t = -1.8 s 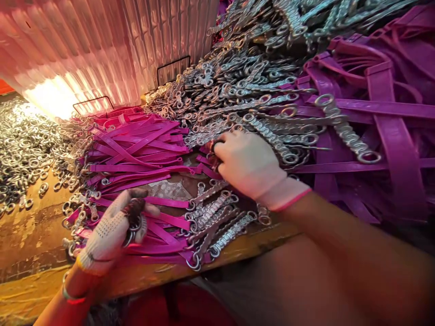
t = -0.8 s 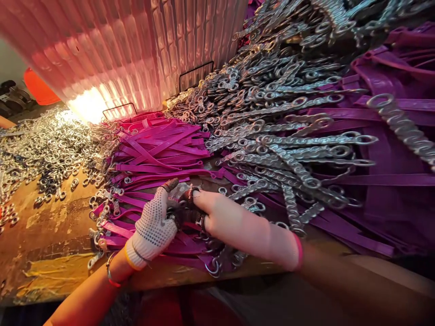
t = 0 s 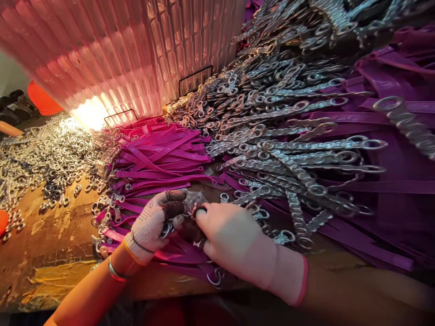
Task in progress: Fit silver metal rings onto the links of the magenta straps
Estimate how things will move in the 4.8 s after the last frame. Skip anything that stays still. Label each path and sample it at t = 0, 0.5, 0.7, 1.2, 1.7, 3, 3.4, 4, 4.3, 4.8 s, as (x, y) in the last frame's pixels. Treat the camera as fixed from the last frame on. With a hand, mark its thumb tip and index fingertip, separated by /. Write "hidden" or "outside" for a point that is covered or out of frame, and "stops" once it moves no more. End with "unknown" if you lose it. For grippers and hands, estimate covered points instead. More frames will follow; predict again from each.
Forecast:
bunch of silver metal rings: (167, 229) (166, 236) (165, 240) (164, 248) hidden (138, 223) (176, 227) (170, 233) (176, 236) (177, 231)
silver twisted link: (192, 208) (204, 190) (194, 197) (187, 212) (195, 219) hidden hidden hidden hidden hidden
magenta strap: hidden (140, 158) (147, 165) (158, 190) (170, 188) (177, 209) hidden hidden hidden hidden
left hand: (187, 206)/(188, 197) (161, 180)/(170, 175) (174, 199)/(183, 193) (183, 213)/(177, 233) (194, 224)/(195, 237) (147, 196)/(154, 199) (189, 207)/(197, 203) (189, 204)/(191, 213) (196, 205)/(194, 214) (195, 199)/(193, 213)
right hand: (205, 228)/(203, 227) (221, 199)/(209, 198) (213, 211)/(197, 206) (208, 223)/(200, 225) (213, 219)/(211, 228) (251, 170)/(247, 168) unknown

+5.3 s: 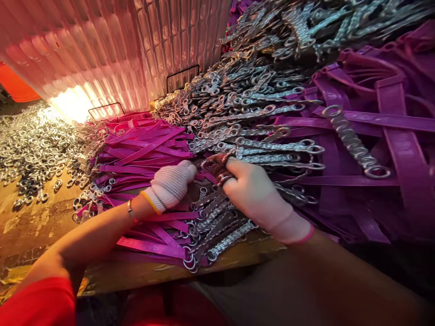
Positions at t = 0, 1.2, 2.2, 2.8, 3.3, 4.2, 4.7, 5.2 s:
bunch of silver metal rings: hidden (157, 245) (146, 234) hidden hidden (147, 227) (149, 230) (150, 233)
silver twisted link: hidden hidden (232, 181) (166, 192) (161, 192) (171, 195) (186, 185) (181, 197)
magenta strap: (146, 172) (140, 193) (158, 200) hidden hidden hidden hidden hidden
left hand: (192, 177)/(193, 178) (173, 216)/(171, 227) (158, 197)/(166, 201) (170, 189)/(168, 187) (161, 196)/(169, 189) (172, 191)/(167, 196) (173, 188)/(171, 195) (161, 195)/(168, 192)

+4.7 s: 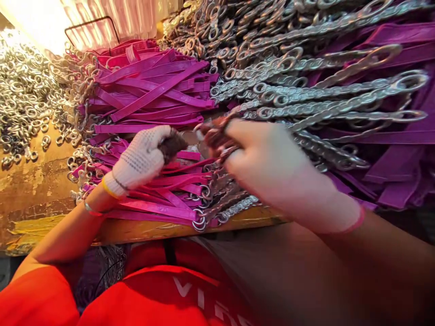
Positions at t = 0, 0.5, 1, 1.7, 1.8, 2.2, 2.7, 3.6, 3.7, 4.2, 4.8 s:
bunch of silver metal rings: (153, 192) (155, 195) (156, 197) hidden hidden hidden (139, 205) hidden hidden hidden hidden
silver twisted link: (203, 138) (192, 154) (183, 169) (191, 188) (191, 189) hidden hidden hidden hidden hidden hidden
silver twisted link: hidden hidden hidden hidden hidden hidden hidden (184, 169) (183, 174) (180, 164) (200, 162)
left hand: (185, 141)/(181, 151) (166, 153)/(174, 149) (176, 159)/(170, 179) (176, 189)/(183, 193) (179, 185)/(177, 195) (173, 201)/(182, 203) (155, 165)/(164, 166) (176, 174)/(182, 160) (179, 167)/(186, 163) (193, 168)/(186, 181) (204, 162)/(191, 175)

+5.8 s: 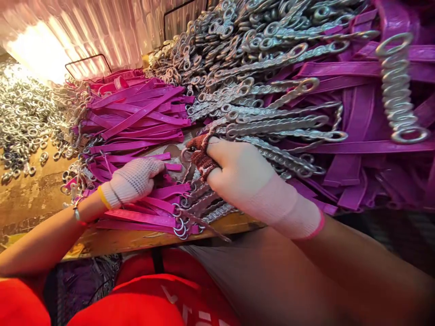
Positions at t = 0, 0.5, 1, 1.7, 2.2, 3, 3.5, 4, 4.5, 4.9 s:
silver twisted link: (190, 156) (175, 180) (178, 172) (210, 181) hidden hidden hidden hidden hidden hidden
silver twisted link: hidden hidden hidden hidden (226, 155) (159, 181) (158, 179) (177, 150) (176, 162) (167, 168)
left hand: (156, 175)/(169, 175) (167, 173)/(165, 191) (167, 182)/(177, 185) (152, 187)/(167, 185) unknown
right hand: (204, 163)/(188, 156) (195, 186)/(185, 184) (194, 178)/(182, 170) (212, 206)/(208, 208) (235, 158)/(233, 160) (166, 188)/(152, 172) (175, 188)/(158, 175) (185, 162)/(182, 165) (189, 168)/(177, 169) (178, 181)/(173, 180)

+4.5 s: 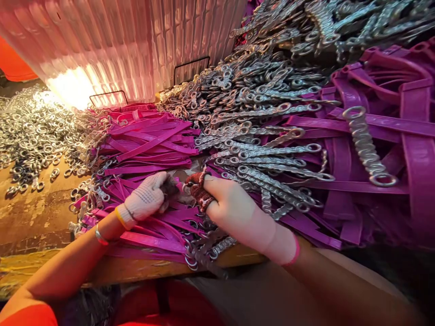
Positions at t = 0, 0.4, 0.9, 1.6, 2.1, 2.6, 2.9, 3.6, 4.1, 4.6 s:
bunch of silver metal rings: hidden hidden hidden hidden (156, 225) (148, 233) (143, 237) hidden hidden hidden
silver twisted link: (190, 187) (181, 192) (179, 199) (180, 205) hidden hidden hidden hidden hidden hidden
silver twisted link: hidden hidden hidden hidden (252, 175) (174, 200) (169, 217) (183, 207) (192, 183) (175, 193)
right hand: (203, 194)/(190, 194) (191, 205)/(185, 204) (194, 205)/(184, 199) (193, 214)/(193, 213) (264, 178)/(257, 178) (190, 206)/(176, 198) (182, 209)/(184, 213) (190, 223)/(191, 220) (204, 190)/(197, 190) (186, 204)/(180, 202)

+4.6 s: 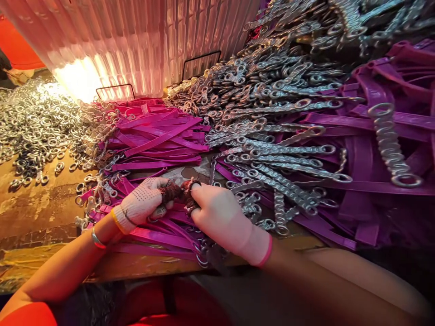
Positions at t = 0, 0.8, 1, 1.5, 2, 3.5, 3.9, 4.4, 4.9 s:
bunch of silver metal rings: hidden hidden hidden (164, 205) (170, 213) hidden hidden hidden hidden
silver twisted link: (186, 189) (187, 204) hidden hidden hidden hidden hidden hidden hidden
silver twisted link: hidden hidden hidden (245, 154) (175, 198) (183, 196) (181, 201) (207, 171) (190, 187)
magenta strap: hidden hidden hidden hidden hidden hidden hidden (131, 168) (130, 187)
left hand: (183, 188)/(175, 200) (183, 205)/(180, 213) (185, 206)/(182, 212) (167, 188)/(173, 178) (175, 190)/(179, 182) (182, 202)/(178, 203) (178, 191)/(172, 203) (156, 178)/(157, 179) (189, 182)/(180, 198)
right hand: (196, 201)/(189, 199) (194, 209)/(192, 206) (194, 211)/(191, 209) (256, 158)/(250, 162) (187, 208)/(170, 193) (196, 207)/(180, 203) (186, 215)/(186, 216) (219, 183)/(205, 182) (207, 204)/(196, 202)

